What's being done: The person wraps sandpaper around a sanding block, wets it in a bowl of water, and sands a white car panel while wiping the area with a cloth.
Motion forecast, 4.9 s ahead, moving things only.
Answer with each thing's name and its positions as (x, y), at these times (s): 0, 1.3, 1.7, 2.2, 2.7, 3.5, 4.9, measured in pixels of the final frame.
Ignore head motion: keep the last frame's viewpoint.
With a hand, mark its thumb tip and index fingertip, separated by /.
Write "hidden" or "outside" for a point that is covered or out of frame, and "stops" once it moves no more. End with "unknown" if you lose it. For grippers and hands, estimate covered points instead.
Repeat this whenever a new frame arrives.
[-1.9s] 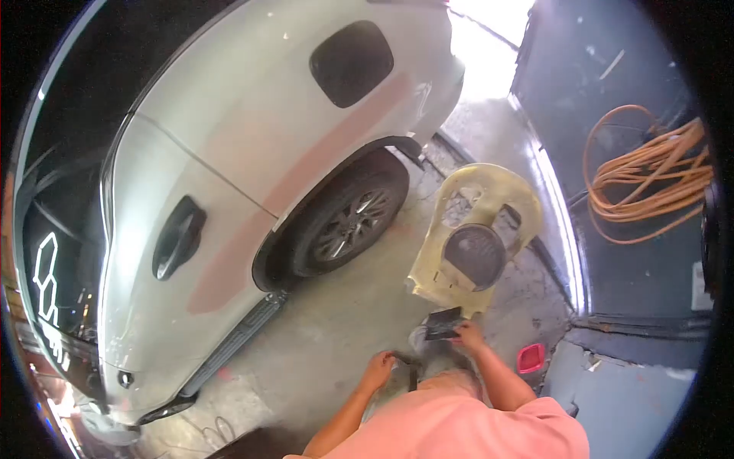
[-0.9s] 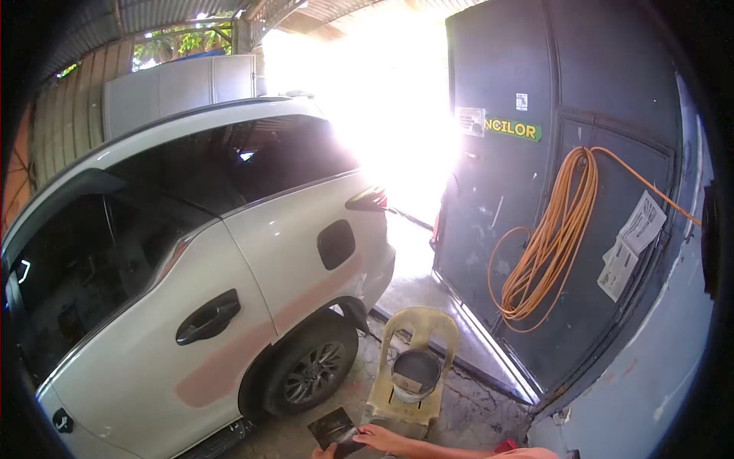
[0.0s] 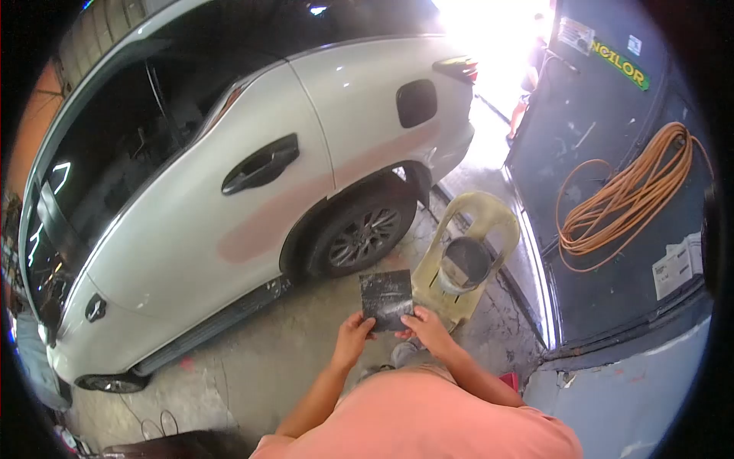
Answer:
black sandpaper sheet: (387, 299) (406, 292) (425, 272) (457, 254) (455, 258) (373, 238) (362, 247)
tan rectangular sanding block: (454, 272) (454, 272) (448, 265) hidden hidden (403, 227) (420, 215)
left hand: (372, 320)/(377, 317) (390, 311)/(397, 294) (424, 272)/(417, 277) (458, 256)/(453, 253) (455, 260)/(447, 258) (364, 228)/(367, 229) (351, 234)/(354, 239)
right hand: (404, 317)/(400, 317) (432, 294)/(426, 297) (451, 268)/(460, 256) (469, 262)/(466, 273) (469, 265)/(460, 266) (419, 213)/(410, 210) (428, 207)/(412, 203)

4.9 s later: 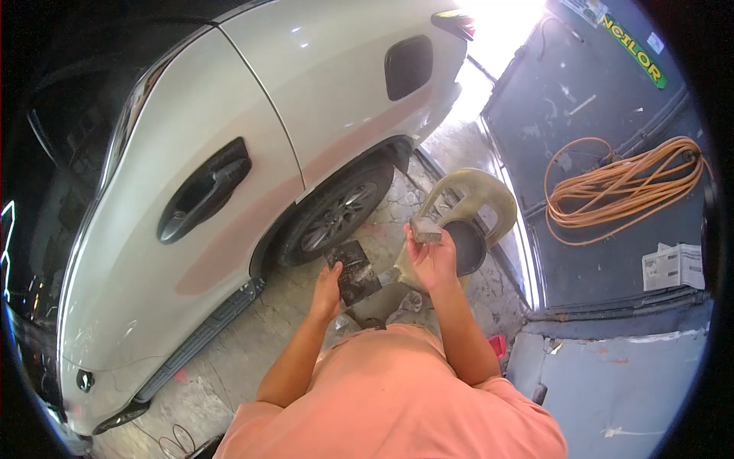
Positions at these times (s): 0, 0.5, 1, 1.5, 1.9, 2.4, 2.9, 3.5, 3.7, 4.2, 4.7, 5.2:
black sandpaper sheet: (353, 272) (353, 271) (356, 281) (358, 273) (384, 267) (487, 257) (493, 357) (478, 361) (475, 360) (479, 349) (498, 285) (495, 259)
tan rectangular sanding block: (425, 231) (407, 238) (362, 253) (367, 254) (402, 245) (502, 246) (505, 345) (492, 347) (489, 346) (491, 334) (512, 270) (512, 245)
left hand: (338, 262)/(340, 259) (335, 262)/(334, 262) (345, 258)/(349, 255) (357, 262)/(359, 256) (385, 255)/(384, 245) (468, 248)/(460, 248) (437, 276)/(431, 273) (412, 266)/(407, 264) (417, 275)/(414, 273) (431, 273)/(425, 272) (476, 234)/(470, 235) (468, 242)/(457, 239)
right hand: (439, 226)/(417, 220) (429, 226)/(410, 220) (358, 270)/(374, 238) (363, 272)/(375, 242) (396, 264)/(399, 239) (486, 269)/(497, 255) (491, 361)/(501, 361) (477, 358)/(480, 364) (474, 358)/(477, 361) (478, 346)/(479, 350) (496, 283)/(497, 284) (497, 255)/(492, 258)

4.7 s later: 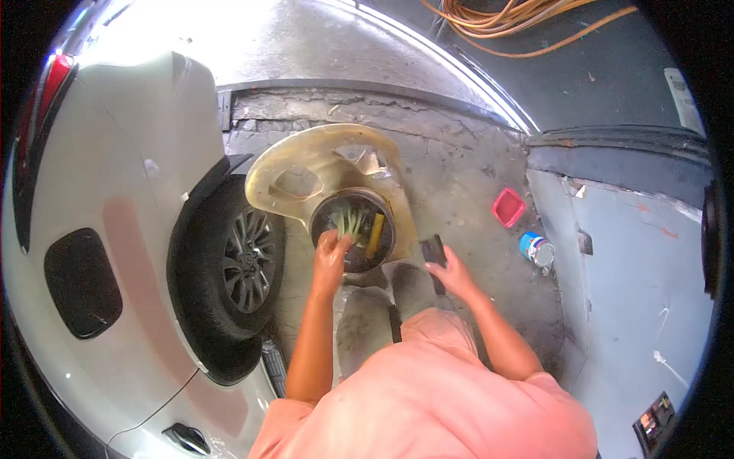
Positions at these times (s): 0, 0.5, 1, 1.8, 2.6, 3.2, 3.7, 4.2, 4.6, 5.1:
black sandpaper sheet: (434, 257) (398, 250) (374, 254) hidden hidden (135, 276) (137, 300) (140, 305) (125, 258) (139, 288)
tan rectangular sanding block: (434, 257) (398, 250) (374, 254) hidden hidden (135, 276) (137, 300) (140, 305) (125, 258) (139, 288)
green cloth: (349, 224) (348, 230) (357, 235) (333, 248) (212, 295) (57, 367) (55, 357) stops
left hand: (346, 238)/(343, 233) (351, 241)/(339, 234) (349, 232)/(339, 227) (311, 265)/(313, 249) (185, 308)/(185, 289) (60, 379)/(51, 371) (55, 361)/(43, 351) (54, 358)/(45, 348) stops
right hand: (427, 265)/(434, 250) (395, 248)/(394, 244) (369, 252)/(370, 250) (352, 226)/(339, 227) (225, 266)/(212, 268) (129, 280)/(142, 259) (136, 305)/(134, 277) (137, 313)/(136, 282) (122, 265)/(125, 233) (137, 296)/(139, 265)

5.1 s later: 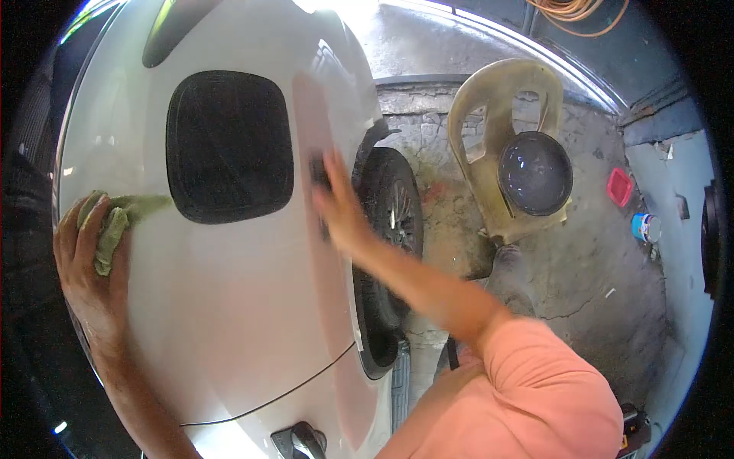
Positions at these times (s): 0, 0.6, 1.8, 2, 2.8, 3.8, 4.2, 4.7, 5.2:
black sandpaper sheet: (320, 187) (337, 269) (306, 104) (316, 206) (307, 99) (305, 98) (311, 185) (317, 184) (319, 161)
tan rectangular sanding block: (320, 187) (337, 269) (306, 104) (316, 206) (307, 99) (305, 98) (311, 185) (317, 184) (319, 161)
green cloth: (111, 227) (112, 230) (113, 227) (109, 214) (111, 169) (112, 165) (105, 155) (108, 167) (108, 163)
left hand: (106, 233)/(95, 197) (110, 234)/(96, 199) (113, 238)/(96, 204) (109, 228)/(94, 193) (109, 179)/(98, 161) (114, 174)/(102, 159) (107, 177)/(111, 152) (113, 170)/(104, 159) (112, 168)/(105, 155)
right hand: (314, 196)/(328, 156) (333, 281)/(340, 241) (304, 93)/(313, 73) (313, 205)/(323, 168) (304, 91)/(311, 72) (303, 91)/(309, 73) (307, 184)/(314, 149) (314, 180)/(320, 146) (319, 156)/(324, 128)

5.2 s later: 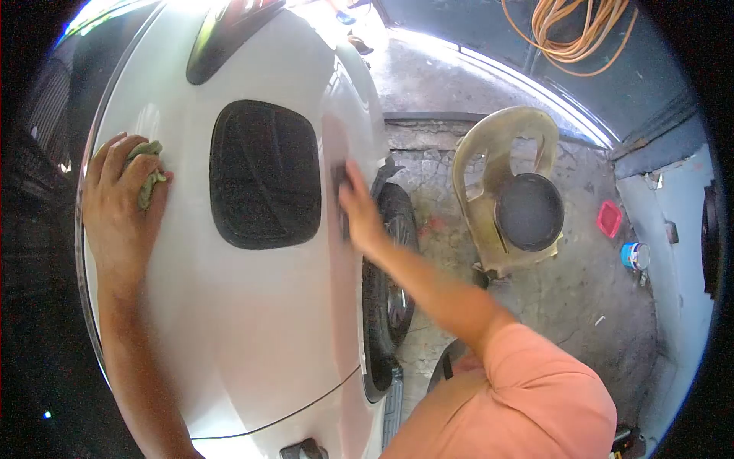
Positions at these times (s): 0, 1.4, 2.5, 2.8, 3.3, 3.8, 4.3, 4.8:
black sandpaper sheet: (342, 195) (346, 243) (345, 201) (347, 180) (345, 186) (347, 217) (347, 237) (347, 245)
tan rectangular sanding block: (342, 195) (346, 243) (345, 201) (347, 180) (345, 186) (347, 217) (347, 237) (347, 245)
green cloth: (149, 170) (149, 172) (150, 173) (150, 175) (188, 357) (201, 365) (205, 371) (204, 370)
left hand: (151, 176)/(148, 161) (153, 178)/(147, 161) (153, 171)/(147, 154) (149, 176)/(144, 163) (200, 362)/(191, 365) (200, 368)/(202, 369) (203, 365)/(206, 360) (204, 364)/(202, 363)
right hand: (343, 191)/(347, 165) (346, 242)/(354, 210) (345, 193)/(356, 172) (349, 167)/(357, 150) (345, 177)/(354, 155) (348, 207)/(354, 180) (348, 236)/(358, 206) (347, 249)/(356, 219)

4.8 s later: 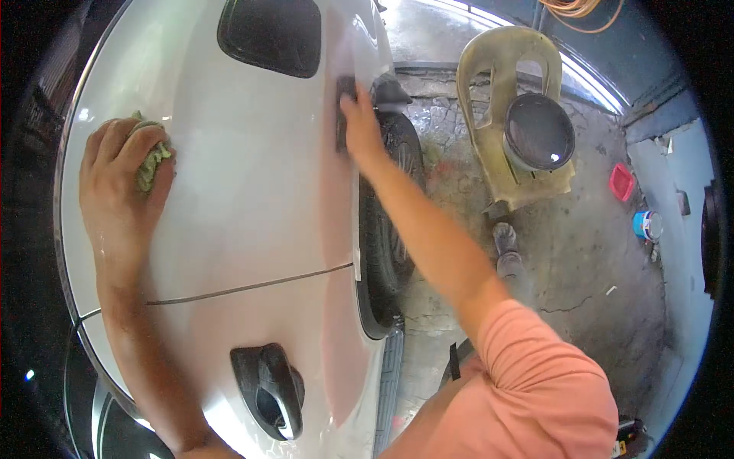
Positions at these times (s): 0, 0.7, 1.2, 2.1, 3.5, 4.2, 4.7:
black sandpaper sheet: (344, 108) (343, 198) (343, 179) (342, 218) (328, 219) (340, 103) (341, 86)
tan rectangular sanding block: (344, 108) (343, 198) (343, 179) (342, 218) (328, 219) (340, 103) (341, 86)
right hand: (343, 105)/(355, 88) (342, 190)/(353, 161) (344, 174)/(355, 146) (340, 213)/(353, 181) (326, 216)/(335, 176) (338, 95)/(347, 76) (337, 80)/(350, 59)

